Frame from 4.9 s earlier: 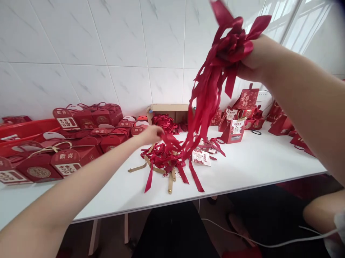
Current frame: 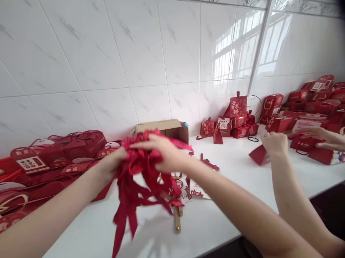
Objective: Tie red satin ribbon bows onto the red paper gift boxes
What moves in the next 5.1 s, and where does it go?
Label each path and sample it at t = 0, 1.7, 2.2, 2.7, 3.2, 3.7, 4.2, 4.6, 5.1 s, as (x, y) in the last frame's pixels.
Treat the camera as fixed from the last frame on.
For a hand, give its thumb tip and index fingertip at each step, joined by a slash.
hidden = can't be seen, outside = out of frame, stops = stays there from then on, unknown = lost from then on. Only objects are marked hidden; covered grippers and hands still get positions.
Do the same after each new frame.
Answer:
large bunch of red satin ribbons: (141, 171) (154, 146) (154, 145) (155, 147) (156, 147) (152, 148) stops
pile of paper tags and handle strips: (186, 188) (186, 188) (186, 188) (186, 188) (186, 188) (186, 188) (185, 173) (184, 174) (183, 163)
right hand: (151, 160)/(129, 149) (209, 189)/(197, 184) unknown

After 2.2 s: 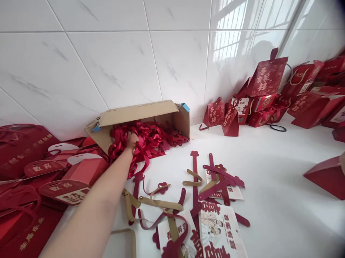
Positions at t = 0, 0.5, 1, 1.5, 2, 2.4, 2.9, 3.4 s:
large bunch of red satin ribbons: (137, 141) (137, 146) (135, 149) (132, 151) stops
pile of paper tags and handle strips: (194, 211) (194, 211) (194, 211) (194, 211) (187, 191) (186, 199) (183, 173) (182, 160)
left hand: (146, 130)/(144, 126) (133, 123)/(131, 123) (118, 132)/(118, 145) outside/(127, 201) (191, 214)/(180, 175) (179, 246)/(156, 183) (187, 203)/(173, 175) (187, 173)/(165, 156)

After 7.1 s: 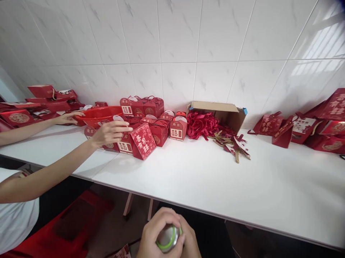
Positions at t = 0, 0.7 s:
green thermos bottle: (172, 244) (182, 257)
steel thermos lid with green rim: (167, 237) (180, 239)
left hand: (183, 234)/(179, 227) outside/(182, 207)
right hand: (162, 248)/(162, 227) outside/(171, 225)

